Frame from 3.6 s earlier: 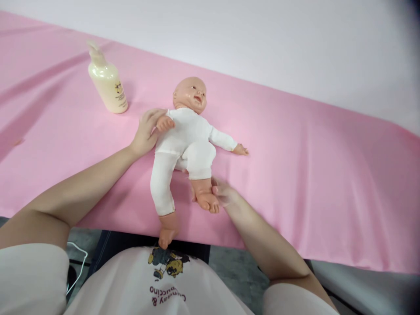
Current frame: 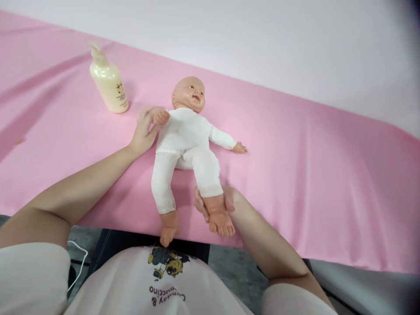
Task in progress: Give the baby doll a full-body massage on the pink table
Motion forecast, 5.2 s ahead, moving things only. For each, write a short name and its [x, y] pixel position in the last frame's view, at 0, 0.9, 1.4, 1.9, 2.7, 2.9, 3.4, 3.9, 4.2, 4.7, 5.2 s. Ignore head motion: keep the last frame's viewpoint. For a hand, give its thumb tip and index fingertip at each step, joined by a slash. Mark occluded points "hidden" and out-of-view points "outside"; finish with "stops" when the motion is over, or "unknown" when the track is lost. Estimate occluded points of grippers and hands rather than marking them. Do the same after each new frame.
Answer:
left hand: [160, 125]/[163, 111] [167, 134]/[176, 130] [160, 130]/[169, 118] [154, 119]/[147, 107] [120, 100]/[110, 106] [124, 105]/[109, 106] [125, 109]/[109, 107] [117, 108]/[111, 106] [117, 108]/[102, 102] [118, 107]/[115, 99] unknown
right hand: [233, 209]/[199, 203] [207, 166]/[193, 172] [204, 191]/[186, 179] [206, 213]/[183, 195] unknown

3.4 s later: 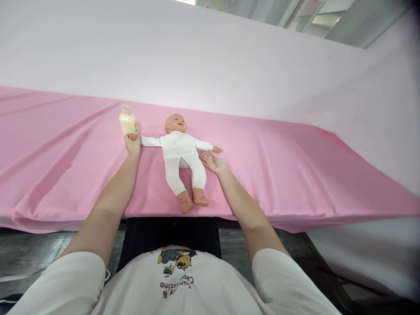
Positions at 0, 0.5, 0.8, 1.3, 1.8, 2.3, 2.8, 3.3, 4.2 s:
cream lotion pump bottle: [129, 123] [129, 123] [129, 125] [131, 123] [134, 121] [138, 120] stops
right hand: [207, 150]/[201, 149] [207, 142]/[203, 142] [210, 142]/[205, 142] [213, 141]/[209, 140] [215, 141]/[211, 140] [218, 141]/[217, 139] [217, 141]/[222, 139] [215, 140]/[221, 138] [213, 140]/[219, 137]

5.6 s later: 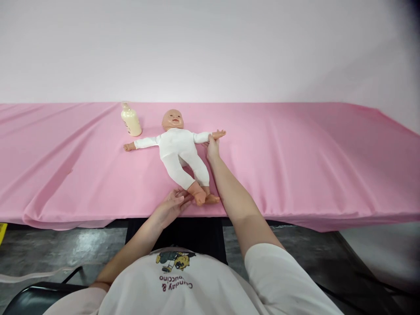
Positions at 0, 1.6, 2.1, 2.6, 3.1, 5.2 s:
left hand: [185, 196]/[185, 189] [152, 139]/[149, 136] [163, 151]/[166, 155] unknown
right hand: [210, 134]/[218, 129] [192, 141]/[194, 131] [188, 149]/[183, 144] [209, 133]/[215, 128] [210, 133]/[216, 127] [194, 142]/[193, 135]

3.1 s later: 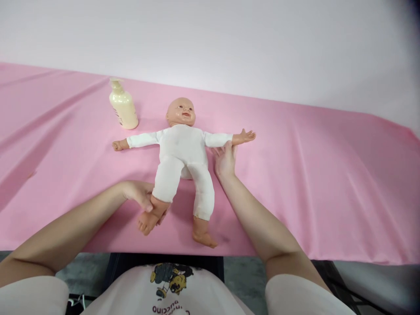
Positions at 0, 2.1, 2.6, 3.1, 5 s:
right hand: [229, 140]/[236, 131] [206, 151]/[207, 140] [201, 154]/[200, 145] [222, 140]/[220, 140] [221, 141]/[220, 140]

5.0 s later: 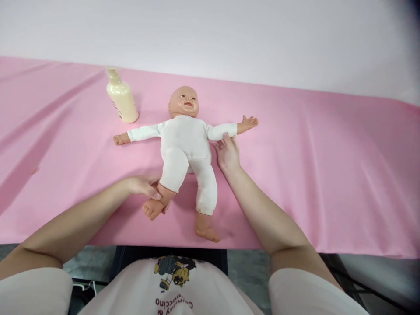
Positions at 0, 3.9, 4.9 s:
left hand: [160, 201]/[173, 196] [172, 185]/[172, 184] unknown
right hand: [225, 132]/[224, 132] [219, 135]/[219, 133] [211, 140]/[213, 132]

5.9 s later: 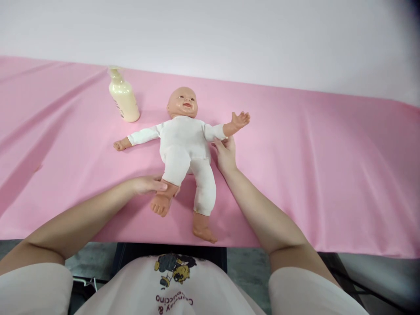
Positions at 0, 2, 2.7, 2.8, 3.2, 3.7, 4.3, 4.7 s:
right hand: [215, 137]/[218, 132] [211, 139]/[214, 131] [215, 138]/[217, 131] [213, 139]/[216, 131] [206, 146]/[203, 137] [213, 139]/[214, 132] [224, 134]/[223, 131] [208, 143]/[209, 132]

